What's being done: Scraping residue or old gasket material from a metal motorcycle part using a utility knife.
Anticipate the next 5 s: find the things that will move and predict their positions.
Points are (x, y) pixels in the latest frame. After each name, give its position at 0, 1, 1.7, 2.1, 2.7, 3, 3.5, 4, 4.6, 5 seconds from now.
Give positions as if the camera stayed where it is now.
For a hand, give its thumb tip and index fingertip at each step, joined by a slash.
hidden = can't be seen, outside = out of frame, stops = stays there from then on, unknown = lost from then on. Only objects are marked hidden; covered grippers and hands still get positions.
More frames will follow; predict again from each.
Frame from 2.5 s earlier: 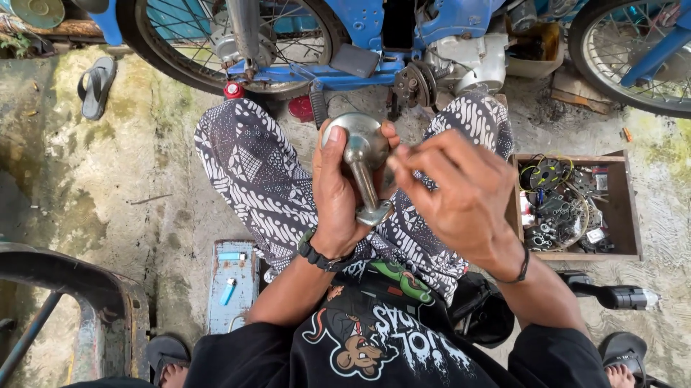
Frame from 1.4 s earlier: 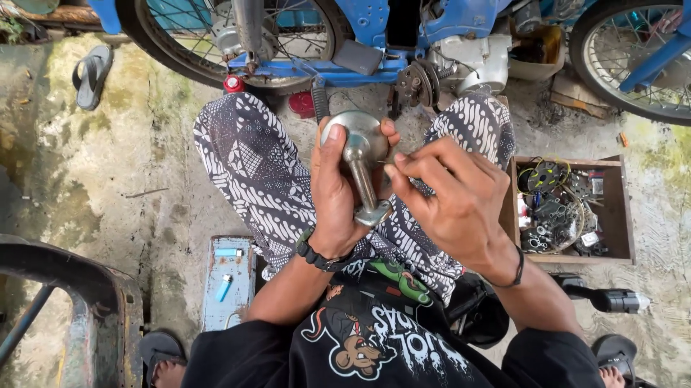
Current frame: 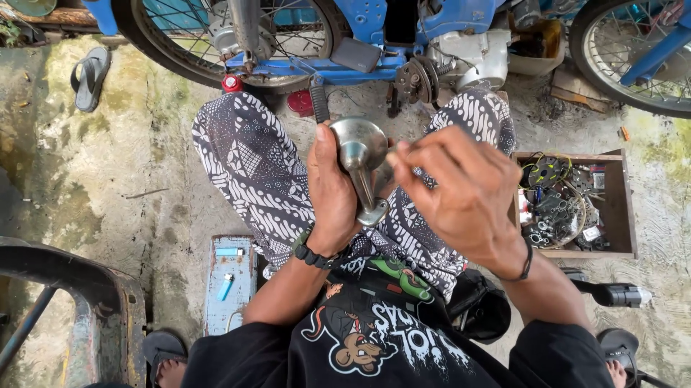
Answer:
silver metal turn signal housing with stem: (358, 157) (371, 161) (384, 141) (378, 132) (389, 132) (367, 111) (377, 136) (358, 140) (375, 132) (374, 128)
yellow utility knife: hidden (425, 153) (448, 138) (442, 102) (415, 75) (450, 117) (433, 143) (423, 145) (438, 125) (452, 122)
left hand: (318, 130)/(361, 132) (344, 165)/(361, 149) (378, 154)/(366, 138) (340, 117)/(381, 99) (380, 102)/(399, 110) (338, 107)/(358, 100) (403, 157)/(376, 117) (371, 145)/(373, 111) (387, 142)/(389, 107) (387, 136)/(388, 104)
right hand: (386, 158)/(407, 160) (401, 140)/(405, 137) (422, 133)/(428, 125) (411, 88)/(425, 87) (377, 72)/(388, 66) (422, 105)/(429, 86) (404, 139)/(400, 120) (413, 134)/(415, 129) (407, 117)/(419, 120) (402, 118)/(418, 117)

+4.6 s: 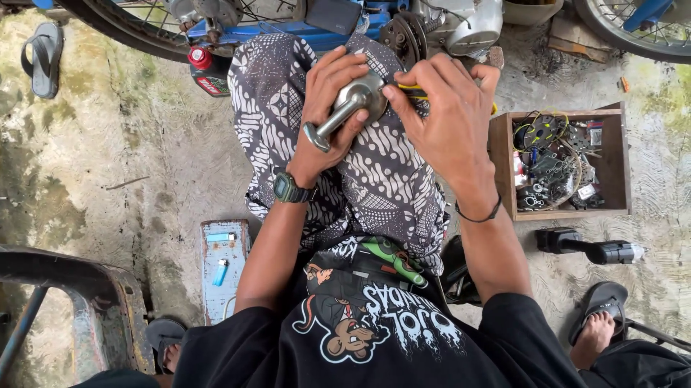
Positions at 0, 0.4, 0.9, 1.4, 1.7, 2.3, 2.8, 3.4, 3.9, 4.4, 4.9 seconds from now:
silver metal turn signal housing with stem: (352, 103) (351, 98) (351, 98) (350, 97) (353, 96) (352, 92) (354, 93) (348, 90) (349, 91) (339, 95) (345, 97)
yellow utility knife: (423, 91) (440, 86) (439, 81) (440, 79) (442, 80) (438, 82) (435, 72) (414, 88) (409, 75) (411, 84) (412, 83)
left hand: (367, 114)/(366, 72) (366, 108)/(366, 68) (365, 107)/(363, 66) (365, 104)/(363, 65) (366, 104)/(364, 66) (367, 102)/(365, 63) (368, 103)/(367, 64) (362, 97)/(357, 60) (366, 94)/(358, 58) (350, 102)/(349, 65) (357, 105)/(354, 65)
right hand: (387, 84)/(402, 86) (381, 86)/(400, 83) (378, 79)/(397, 79) (379, 76)/(396, 77) (381, 73)/(399, 76) (382, 80)/(399, 79) (378, 69)/(397, 69) (371, 88)/(394, 88) (378, 68)/(387, 66) (369, 83)/(387, 84) (371, 79)/(388, 81)

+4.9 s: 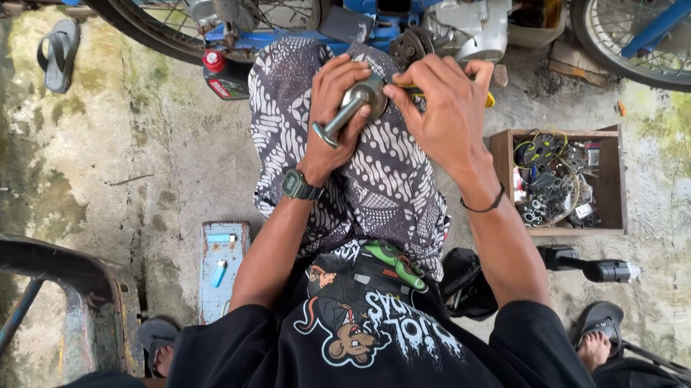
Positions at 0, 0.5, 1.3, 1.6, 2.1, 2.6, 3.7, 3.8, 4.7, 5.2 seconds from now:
silver metal turn signal housing with stem: (357, 102) (356, 116) (367, 20) outside outside outside outside outside outside outside
yellow utility knife: (423, 92) (418, 108) outside outside outside outside outside outside outside outside
left hand: (369, 110)/(368, 73) (367, 131)/(359, 78) (326, 3)/outside outside outside outside outside outside outside outside
right hand: (384, 85)/(399, 89) (400, 112)/(395, 84) outside outside outside outside outside outside outside outside

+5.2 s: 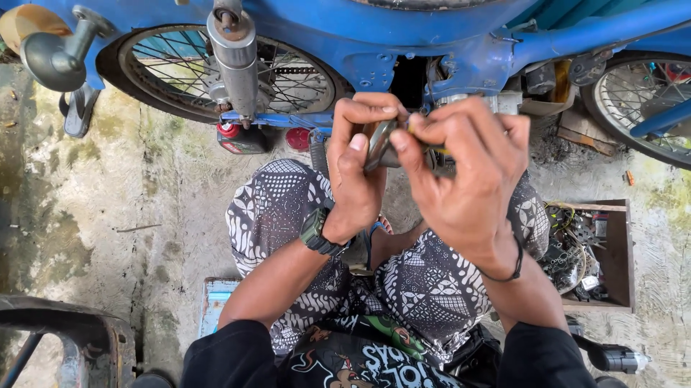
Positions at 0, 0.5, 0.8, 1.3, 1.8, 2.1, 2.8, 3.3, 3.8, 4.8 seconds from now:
yellow utility knife: (435, 147) (417, 146) (426, 141) (411, 141) (409, 137) (412, 131) hidden hidden (410, 129) hidden
left hand: (362, 138)/(387, 124) (354, 135)/(382, 124) (356, 136)/(385, 124) (353, 132)/(383, 126) (355, 133)/(386, 123) (362, 132)/(388, 121) (357, 130)/(387, 118) (355, 136)/(390, 121) (353, 135)/(388, 124) (344, 117)/(386, 124)
right hand: (396, 132)/(418, 142) (383, 144)/(405, 149) (394, 127)/(415, 136) (385, 143)/(406, 151) (383, 139)/(407, 144) (392, 124)/(411, 136) (383, 138)/(405, 142) (381, 141)/(404, 145) (388, 132)/(409, 138) (397, 134)/(418, 140)

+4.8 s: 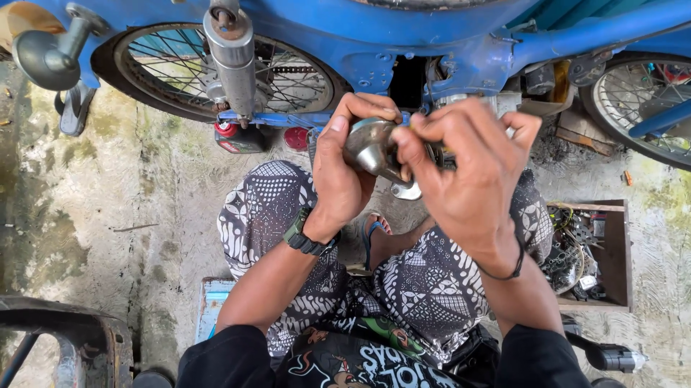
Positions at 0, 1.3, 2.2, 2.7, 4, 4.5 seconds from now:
silver metal turn signal housing with stem: (375, 152) (366, 147) (361, 146) (352, 137) (345, 123) (310, 127)
yellow utility knife: hidden (432, 158) (424, 143) (445, 124) (412, 122) (411, 94)
left hand: (342, 116)/(385, 122) (326, 113)/(377, 119) (326, 118)/(368, 122) (315, 95)/(350, 94) (310, 104)/(353, 90) (272, 114)/(330, 108)
right hand: (396, 133)/(418, 139) (386, 137)/(410, 145) (393, 128)/(417, 139) (415, 118)/(431, 103) (416, 136)/(413, 84) (412, 107)/(404, 80)

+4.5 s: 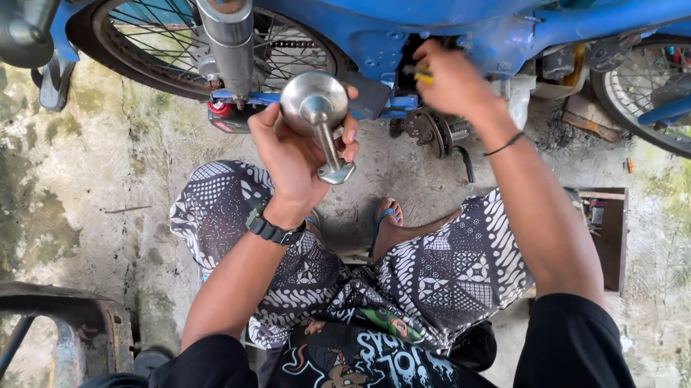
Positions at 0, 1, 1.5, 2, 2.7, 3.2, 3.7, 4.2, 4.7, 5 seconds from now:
silver metal turn signal housing with stem: (318, 116) (387, 149) (373, 165) (372, 170) (377, 177) (377, 171) (374, 160) (368, 153) (362, 150) (363, 149)
yellow utility knife: (423, 77) (431, 171) (415, 177) (418, 176) (429, 175) (414, 184) (418, 173) (411, 175) (418, 164) (416, 165)
left hand: (277, 102)/(341, 95) (363, 120)/(402, 109) (349, 135)/(390, 127) (352, 140)/(389, 136) (357, 147)/(392, 136) (357, 139)/(396, 127) (352, 130)/(389, 117) (338, 130)/(380, 111) (328, 134)/(366, 105) (329, 133)/(366, 106)
right hand: (425, 91)/(416, 60) (414, 175)/(432, 166) (407, 190)/(427, 188) (410, 188)/(431, 189) (431, 183)/(437, 180) (418, 195)/(425, 191) (421, 177)/(430, 179) (403, 184)/(425, 189) (411, 173)/(428, 174) (408, 172)/(426, 175)

